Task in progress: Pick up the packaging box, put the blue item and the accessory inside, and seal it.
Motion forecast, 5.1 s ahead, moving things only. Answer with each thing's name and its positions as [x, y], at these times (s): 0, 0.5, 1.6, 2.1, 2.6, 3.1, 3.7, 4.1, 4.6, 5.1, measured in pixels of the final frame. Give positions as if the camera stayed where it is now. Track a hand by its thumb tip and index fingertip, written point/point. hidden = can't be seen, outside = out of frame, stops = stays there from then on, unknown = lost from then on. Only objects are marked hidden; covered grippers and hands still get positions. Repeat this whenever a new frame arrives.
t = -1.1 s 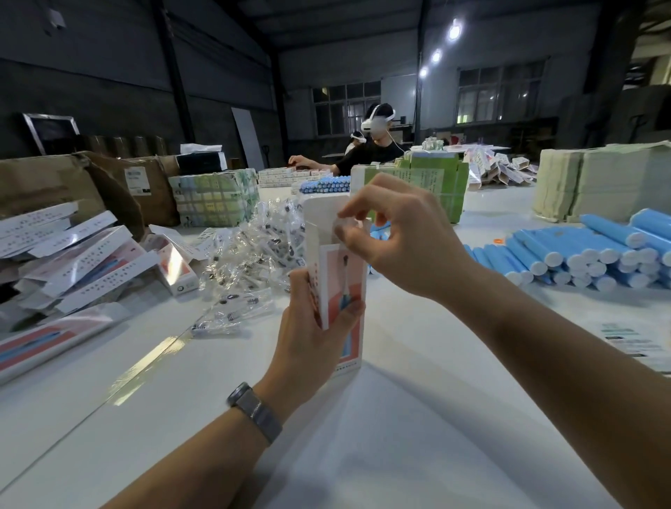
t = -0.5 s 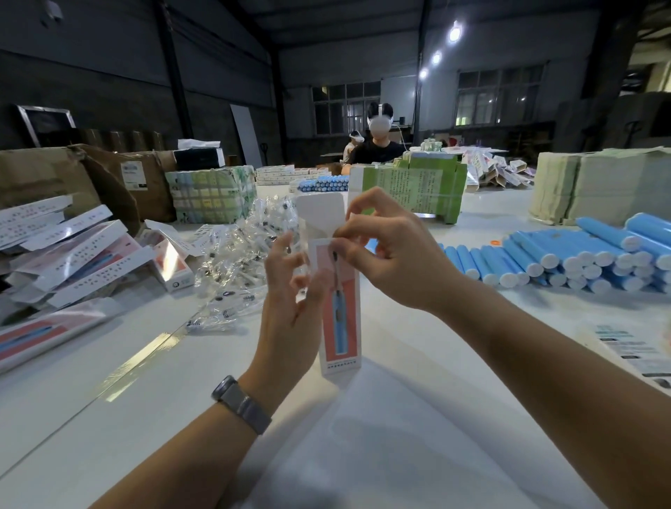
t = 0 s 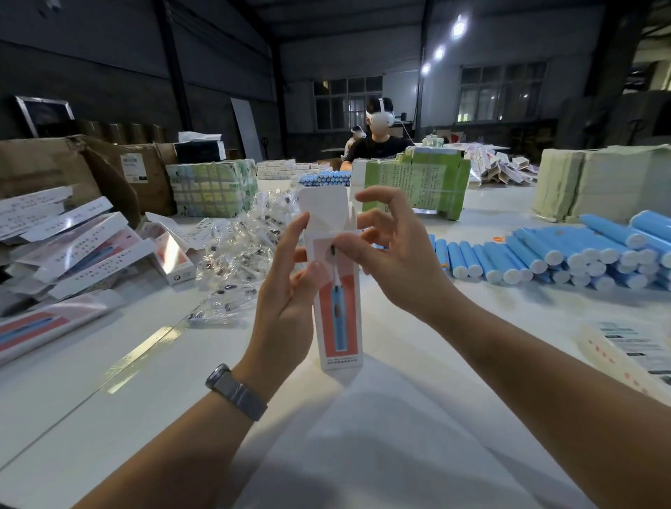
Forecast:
white and pink toothbrush box: [337, 297] [334, 300] [334, 312] stops
left hand: [315, 257]/[313, 206] [310, 258]/[321, 227] [313, 259]/[318, 229] [312, 262]/[317, 229] [297, 243]/[310, 236] [310, 251]/[318, 239] [306, 252]/[310, 219] [305, 253]/[314, 226] [299, 249]/[313, 229] [300, 249]/[313, 243]
right hand: [333, 233]/[357, 198] [340, 243]/[343, 221] [341, 249]/[340, 232] [344, 228]/[340, 236] [336, 242]/[331, 234] [330, 242]/[336, 240] [333, 230]/[339, 234] [337, 228]/[350, 236] [334, 238]/[338, 242] [328, 248]/[333, 245]

